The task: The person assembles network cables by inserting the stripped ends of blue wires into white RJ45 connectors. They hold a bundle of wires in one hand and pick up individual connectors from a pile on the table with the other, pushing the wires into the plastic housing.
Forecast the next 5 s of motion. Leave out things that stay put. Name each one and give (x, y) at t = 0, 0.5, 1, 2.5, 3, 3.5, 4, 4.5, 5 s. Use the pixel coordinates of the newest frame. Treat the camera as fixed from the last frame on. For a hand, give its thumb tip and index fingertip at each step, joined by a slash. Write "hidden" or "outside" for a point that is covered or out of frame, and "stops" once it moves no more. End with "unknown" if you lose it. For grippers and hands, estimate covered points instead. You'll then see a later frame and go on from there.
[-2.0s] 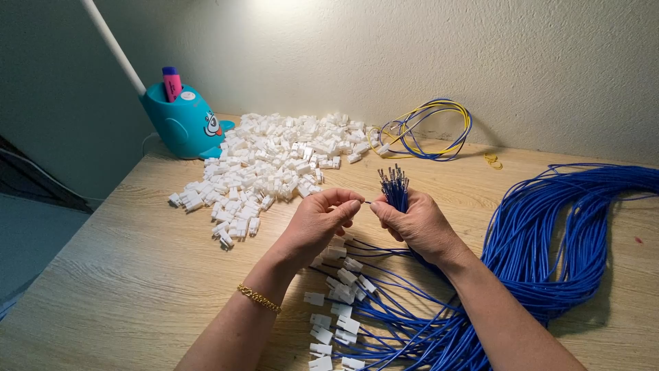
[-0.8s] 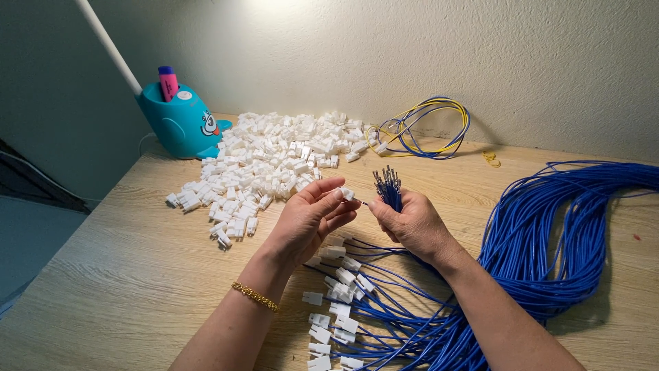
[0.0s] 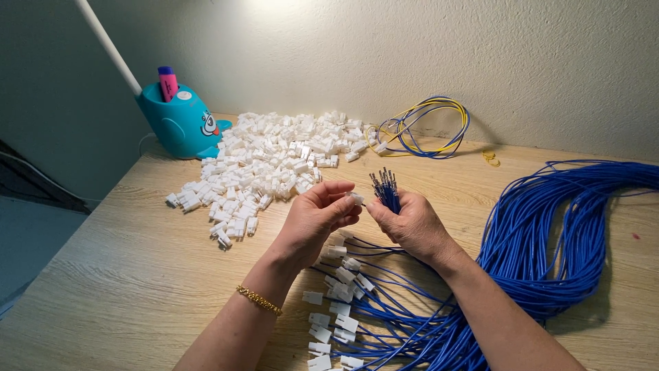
white plastic connector: (356, 198) (356, 201) (361, 218) hidden hidden hidden hidden hidden hidden
left hand: (353, 198)/(353, 185) (355, 199)/(355, 189) (313, 192)/(323, 186) (365, 192)/(363, 196) (342, 190)/(348, 177) (341, 188)/(344, 177) (340, 189)/(342, 178) (340, 191)/(338, 183) (341, 194)/(341, 178)
right hand: (369, 206)/(378, 217) (363, 205)/(372, 223) (366, 195)/(371, 206) (363, 200)/(368, 213) (370, 193)/(373, 214) (361, 203)/(371, 223) (365, 204)/(371, 212) (363, 204)/(371, 217) (366, 204)/(375, 217)

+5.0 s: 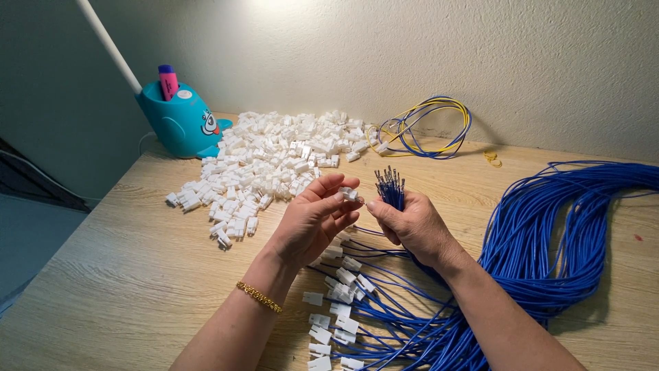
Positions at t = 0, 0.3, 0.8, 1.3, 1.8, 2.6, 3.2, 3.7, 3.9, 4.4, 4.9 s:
bundle of blue wires: (392, 195) (392, 195) (387, 199) (387, 199) (385, 200) (381, 201) (388, 196) (387, 194) (382, 199) (378, 204) (377, 206)
white plastic connector: (348, 193) (352, 196) (353, 200) (352, 200) (357, 204) (359, 206) hidden hidden hidden hidden hidden
left hand: (343, 194)/(343, 178) (347, 192)/(354, 178) (355, 201)/(355, 186) (354, 202)/(354, 186) (356, 202)/(357, 189) (357, 206)/(358, 193) (301, 188)/(305, 181) (307, 195)/(302, 193) (305, 193)/(308, 189) (358, 199)/(359, 195) (367, 209)/(363, 208)
right hand: (368, 204)/(377, 217) (368, 207)/(376, 215) (366, 210)/(373, 213) (367, 208)/(374, 212) (366, 207)/(375, 211) (364, 209)/(374, 220) (366, 201)/(373, 218) (369, 197)/(374, 214) (362, 206)/(367, 222) (356, 216)/(363, 230) (354, 223)/(360, 226)

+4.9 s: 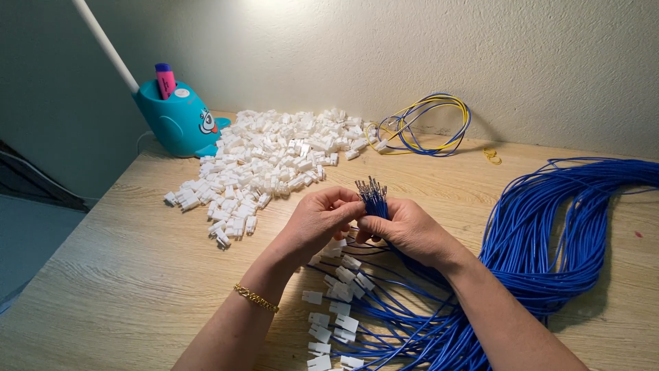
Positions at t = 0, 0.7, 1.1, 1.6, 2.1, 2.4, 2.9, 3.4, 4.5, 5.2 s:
bundle of blue wires: (376, 203) (392, 189) (383, 195) (389, 191) (383, 194) (384, 194) (387, 193) (386, 193) stops
left hand: (366, 207)/(362, 206) (357, 198)/(353, 198) (350, 197)/(350, 185) (339, 196)/(345, 184) (338, 190)/(344, 181) (340, 187)/(340, 180) (339, 190)/(343, 181) (345, 192)/(346, 182) (351, 197)/(352, 186) (348, 197)/(350, 188)
right hand: (353, 221)/(359, 224) (369, 193)/(372, 197) (361, 209)/(366, 205) (367, 201)/(371, 202) (363, 207)/(367, 208) (364, 204)/(369, 213) (365, 201)/(373, 216) (362, 205)/(374, 216) (363, 207)/(372, 215) (362, 205)/(370, 221)

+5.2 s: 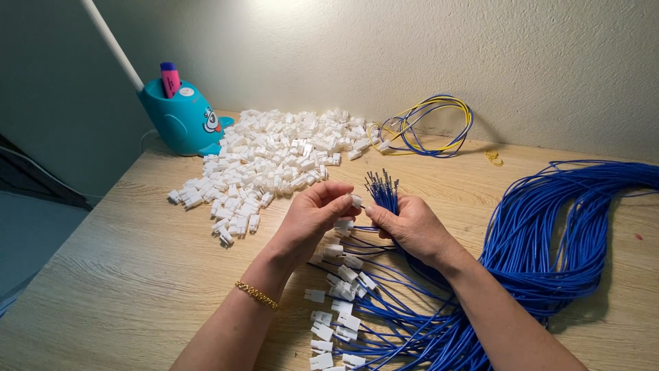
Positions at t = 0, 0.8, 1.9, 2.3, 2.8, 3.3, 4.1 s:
left hand: (351, 197)/(353, 188) (350, 199)/(352, 202) (292, 219)/(286, 199) (311, 210)/(291, 200) (318, 207)/(317, 204) (346, 211)/(346, 195) (353, 216)/(354, 203)

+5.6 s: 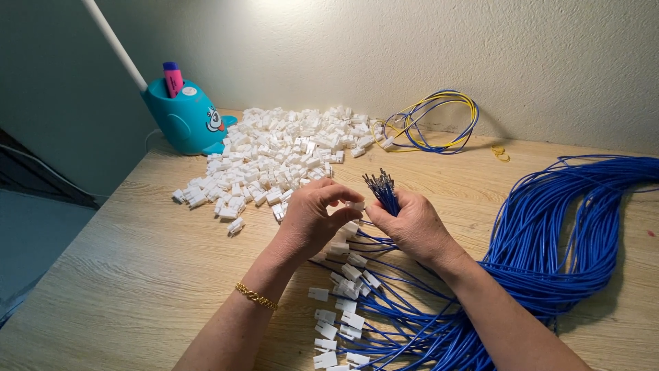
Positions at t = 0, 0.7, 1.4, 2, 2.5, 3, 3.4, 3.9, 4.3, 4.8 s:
white plastic connector: hidden hidden hidden hidden hidden hidden (333, 189) (343, 195) (349, 199) (351, 199)
left hand: (362, 212)/(360, 200) (360, 213)/(358, 201) (368, 206)/(365, 203) (365, 212)/(360, 204) (296, 209)/(299, 191) (303, 210)/(304, 202) (327, 181)/(339, 181) (337, 187)/(349, 188) (347, 192)/(354, 189) (349, 192)/(354, 189)
right hand: (367, 210)/(376, 213) (367, 209)/(377, 221) (361, 216)/(375, 231) (366, 206)/(375, 218) (369, 199)/(376, 209) (369, 202)/(376, 202) (370, 203)/(377, 210) stops

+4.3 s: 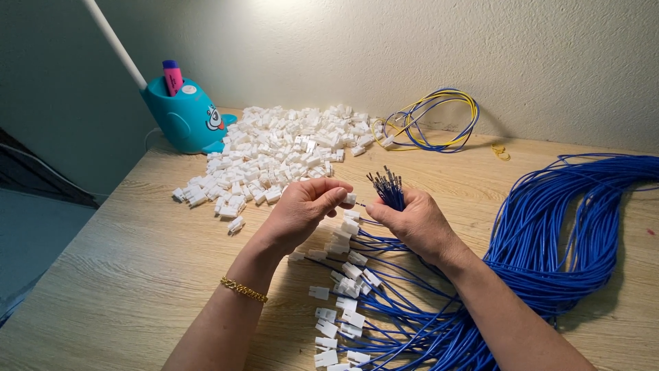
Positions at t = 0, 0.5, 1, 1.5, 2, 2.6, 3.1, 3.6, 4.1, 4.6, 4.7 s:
left hand: (347, 190)/(354, 188) (349, 191)/(354, 187) (355, 189)/(356, 188) (360, 193)/(361, 196) (365, 197)/(362, 196) (361, 195)/(362, 200) (362, 194)/(365, 186) (362, 194)/(363, 191) (361, 193)/(362, 191) (360, 195)/(361, 199) (359, 192)/(358, 198)
right hand: (366, 206)/(373, 209) (370, 207)/(375, 206) (366, 209)/(372, 208) (366, 206)/(373, 213) (361, 206)/(375, 226) (362, 208)/(376, 230) (366, 205)/(371, 211) (368, 204)/(370, 214) (370, 198)/(369, 212) (368, 197)/(369, 204) (370, 194)/(371, 201)

